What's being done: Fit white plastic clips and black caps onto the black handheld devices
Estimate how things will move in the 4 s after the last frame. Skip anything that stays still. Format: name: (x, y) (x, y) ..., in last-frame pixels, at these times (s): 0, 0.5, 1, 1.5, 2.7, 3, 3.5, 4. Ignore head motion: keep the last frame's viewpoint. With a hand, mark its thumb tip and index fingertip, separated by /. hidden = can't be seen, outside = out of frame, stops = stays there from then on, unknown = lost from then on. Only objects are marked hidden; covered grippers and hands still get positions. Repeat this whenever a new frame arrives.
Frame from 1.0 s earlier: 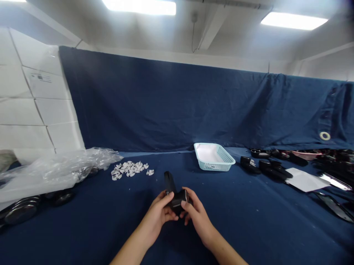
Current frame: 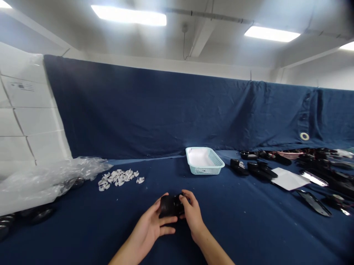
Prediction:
left hand: (162, 203)/(167, 195) (166, 205)/(170, 202) (173, 224)/(172, 197) (170, 211)/(170, 198) (165, 208)/(166, 198) (166, 208)/(167, 199) (165, 206)/(167, 196) (163, 206)/(168, 195)
right hand: (182, 195)/(182, 192) (179, 198)/(182, 191) (187, 191)/(182, 191) (179, 198)/(179, 194) (172, 212)/(176, 195) (173, 213)/(176, 196) (175, 205)/(181, 192) (182, 194)/(183, 195)

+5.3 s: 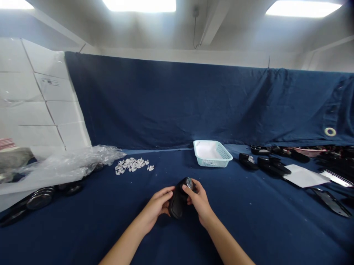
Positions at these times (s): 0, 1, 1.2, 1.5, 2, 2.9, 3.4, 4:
black handheld device: (179, 197) (178, 197) (177, 198) (181, 196) (181, 196) (182, 195) (183, 189) (181, 189)
left hand: (173, 192)/(176, 188) (177, 195)/(176, 187) (176, 193)/(177, 187) (167, 185)/(175, 187) (164, 182)/(171, 184) (167, 182)/(176, 185) (168, 181)/(177, 185) (181, 180)/(189, 184)

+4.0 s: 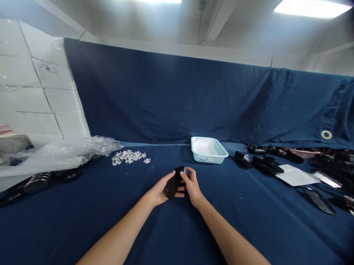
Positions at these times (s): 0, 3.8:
left hand: (175, 172)/(183, 177) (167, 172)/(173, 175)
right hand: (183, 173)/(186, 169) (198, 168)/(196, 161)

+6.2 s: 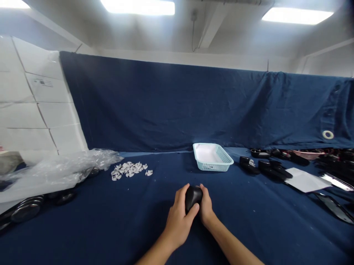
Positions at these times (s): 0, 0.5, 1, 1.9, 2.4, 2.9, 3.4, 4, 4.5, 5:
black handheld device: (193, 198) (192, 197) (189, 197) (183, 203) (196, 189) (196, 185) (198, 183) (197, 185) (186, 201) (184, 204)
left hand: (195, 204)/(189, 185) (193, 202)/(187, 186) (193, 201)/(186, 185) (181, 189)/(190, 193) (185, 191)/(194, 198) (187, 195)/(185, 197) (189, 193)/(186, 191) (190, 194)/(193, 196) (188, 193)/(192, 195) (180, 187)/(193, 197)

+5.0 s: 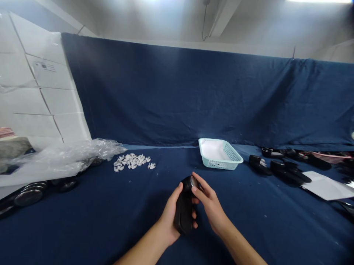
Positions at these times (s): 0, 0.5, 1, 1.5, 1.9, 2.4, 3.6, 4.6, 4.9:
black handheld device: (186, 203) (196, 206) (204, 193) (204, 194) (206, 191) (207, 193) (209, 193) (200, 190) (199, 198)
left hand: (183, 184)/(197, 196) (188, 188)/(210, 208) (190, 190)/(206, 205) (191, 190)/(206, 206) (197, 195)/(202, 205) (202, 201)/(202, 210) (210, 217)/(212, 209) (193, 193)/(193, 198) (190, 189)/(205, 210)
right hand: (195, 186)/(194, 174) (196, 184)/(195, 179) (205, 177)/(207, 174) (205, 177)/(207, 175) (208, 175)/(212, 174) (208, 176)/(213, 175) (210, 176)/(208, 179) (204, 177)/(209, 172) (199, 185)/(202, 171)

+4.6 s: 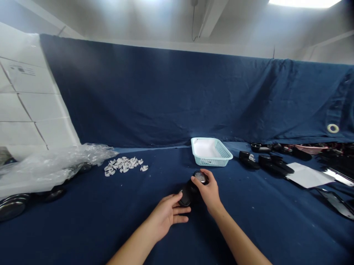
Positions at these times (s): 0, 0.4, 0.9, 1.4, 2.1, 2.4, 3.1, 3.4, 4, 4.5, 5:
black handheld device: (191, 189) (189, 197) (183, 201) (177, 187) (186, 193) (187, 193) (186, 194) (184, 199) (189, 196) (192, 192) (196, 184)
left hand: (183, 193)/(184, 197) (180, 188)/(196, 207) (178, 185)/(190, 195) (179, 187)/(173, 180) (189, 202)/(181, 180) (189, 203)/(182, 182) (177, 203)/(183, 183) (180, 205)/(186, 185) (189, 208)/(185, 183) (188, 204)/(182, 182) (182, 196)/(178, 182)
right hand: (194, 176)/(200, 170) (189, 184)/(192, 171) (185, 188)/(186, 171) (187, 180)/(185, 176) (196, 177)/(188, 195) (199, 176)/(192, 187) (194, 177)/(184, 185) (189, 182)/(186, 194) (196, 178)/(196, 190) (203, 175)/(201, 186) (205, 179)/(204, 186)

